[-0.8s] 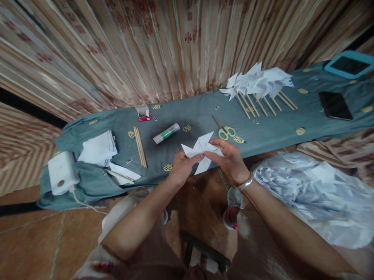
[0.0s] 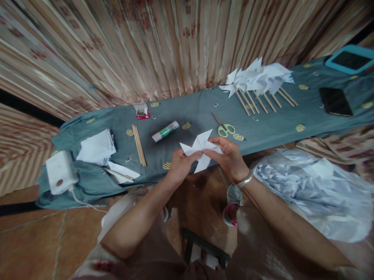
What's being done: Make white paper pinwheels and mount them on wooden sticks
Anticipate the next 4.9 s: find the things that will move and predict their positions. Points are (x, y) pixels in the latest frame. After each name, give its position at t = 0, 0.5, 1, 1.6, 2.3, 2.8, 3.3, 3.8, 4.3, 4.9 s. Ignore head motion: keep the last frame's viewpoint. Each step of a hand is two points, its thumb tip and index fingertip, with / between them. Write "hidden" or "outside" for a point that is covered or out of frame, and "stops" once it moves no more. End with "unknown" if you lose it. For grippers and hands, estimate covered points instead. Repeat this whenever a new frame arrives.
white paper pinwheel: (202, 150) (201, 149) (201, 151) (199, 146) (192, 144) (163, 129) (84, 124) (84, 128) (94, 127) (95, 127)
left hand: (205, 152)/(201, 152) (205, 150)/(200, 150) (204, 151)/(199, 153) (201, 148)/(198, 147) (194, 147)/(191, 151) (162, 130)/(161, 131) (87, 124)/(83, 128) (84, 126)/(83, 126) (96, 128)/(91, 127) (96, 126)/(94, 125)
right hand: (203, 151)/(207, 144) (201, 150)/(205, 142) (201, 151)/(206, 143) (199, 148)/(204, 138) (192, 145)/(198, 139) (197, 125)/(193, 125) (144, 115)/(143, 117) (142, 116)/(143, 113) (139, 113)/(141, 110) (139, 112)/(139, 114)

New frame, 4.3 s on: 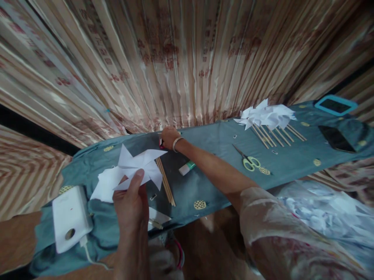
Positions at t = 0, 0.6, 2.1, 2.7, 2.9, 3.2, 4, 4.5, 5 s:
white paper pinwheel: (141, 166) (142, 166) (219, 163) (225, 165) (231, 168) stops
small metal thumbtack: hidden hidden hidden (252, 166) (238, 175) stops
left hand: (145, 168)/(136, 165) (146, 167)/(139, 164) (221, 165)/(215, 163) (227, 167)/(223, 166) (233, 170)/(230, 173) (235, 172)/(231, 175) (235, 172)/(230, 174) (237, 173)/(231, 173) (238, 174)/(232, 174)
right hand: (163, 142)/(164, 137) (165, 141)/(163, 143) (228, 176)/(224, 178) (255, 170)/(255, 170) (242, 177)/(242, 180) (241, 175)/(240, 176) (238, 175)/(238, 176) (238, 174)/(237, 176) (238, 176)/(240, 174)

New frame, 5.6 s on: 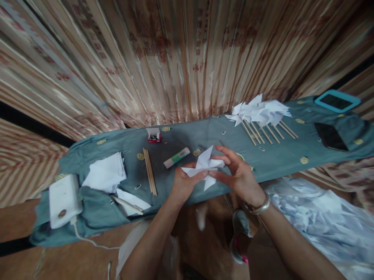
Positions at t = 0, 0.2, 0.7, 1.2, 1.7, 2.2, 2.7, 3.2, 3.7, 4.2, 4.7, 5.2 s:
right hand: (209, 173)/(214, 148) (215, 174)/(215, 153) (213, 171)/(212, 157) (210, 169)/(211, 158) (211, 169)/(211, 160) (211, 165)/(212, 158) (212, 164)/(213, 159) stops

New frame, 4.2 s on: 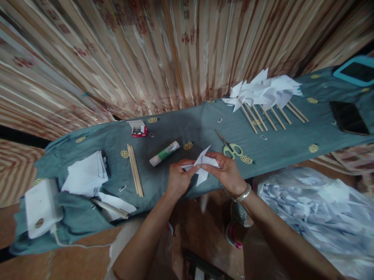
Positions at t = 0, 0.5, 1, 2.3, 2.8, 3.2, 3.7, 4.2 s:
white paper pinwheel: (202, 164) (202, 162) (201, 163) (198, 157) (201, 160) (202, 162) (201, 163) (189, 158)
small metal thumbtack: hidden hidden hidden (200, 159) (204, 163) (204, 165) (204, 167) (212, 165)
left hand: (201, 165)/(200, 166) (201, 164)/(198, 164) (203, 164)/(198, 164) (199, 159)/(196, 160) (202, 163)/(200, 165) (205, 165)/(202, 168) (205, 166)/(200, 167) (191, 158)/(187, 159)
right hand: (202, 165)/(202, 158) (202, 165)/(204, 157) (202, 164)/(204, 158) (207, 164)/(206, 165) (204, 164)/(207, 170) (206, 166)/(207, 172) (205, 167)/(208, 174) (211, 164)/(214, 169)

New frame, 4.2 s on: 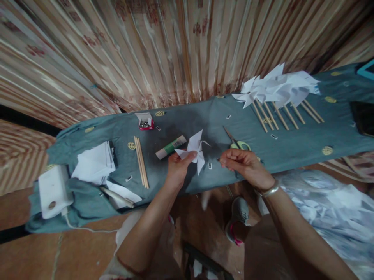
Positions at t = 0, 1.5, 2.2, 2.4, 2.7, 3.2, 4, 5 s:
white paper pinwheel: (196, 152) (209, 158) (206, 157) (204, 156) (209, 159) stops
left hand: (198, 153)/(193, 154) (211, 158)/(206, 159) (207, 157)/(202, 158) (205, 157)/(199, 159) (207, 160)/(203, 166) (207, 159)/(204, 164) (209, 160)/(207, 161) (210, 161)/(206, 161)
right hand: (219, 160)/(221, 164) (210, 158)/(215, 149) (212, 156)/(217, 148) (227, 146)/(226, 151) (221, 153)/(220, 157) (214, 157)/(218, 161) (211, 158)/(218, 164) (211, 158)/(217, 165)

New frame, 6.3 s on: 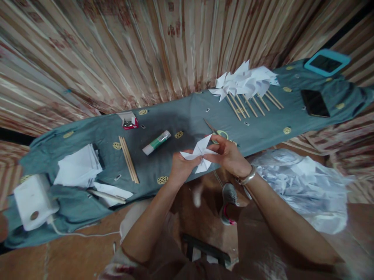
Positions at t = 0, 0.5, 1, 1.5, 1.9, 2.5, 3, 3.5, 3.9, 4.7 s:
white paper pinwheel: (202, 154) (198, 150) (193, 149) (144, 153) (166, 151) (172, 146) (174, 152) (173, 154) stops
left hand: (203, 157)/(199, 158) (204, 154)/(198, 150) (196, 152)/(194, 151) (149, 157)/(144, 158) (167, 155)/(164, 155) (172, 149)/(171, 146) (174, 154)/(175, 154) (177, 157)/(175, 158) stops
right hand: (201, 158)/(203, 141) (198, 153)/(202, 141) (191, 153)/(196, 141) (201, 147)/(198, 148) (197, 148)/(192, 147) (197, 141)/(197, 141) (185, 155)/(180, 156) (178, 158)/(178, 159) stops

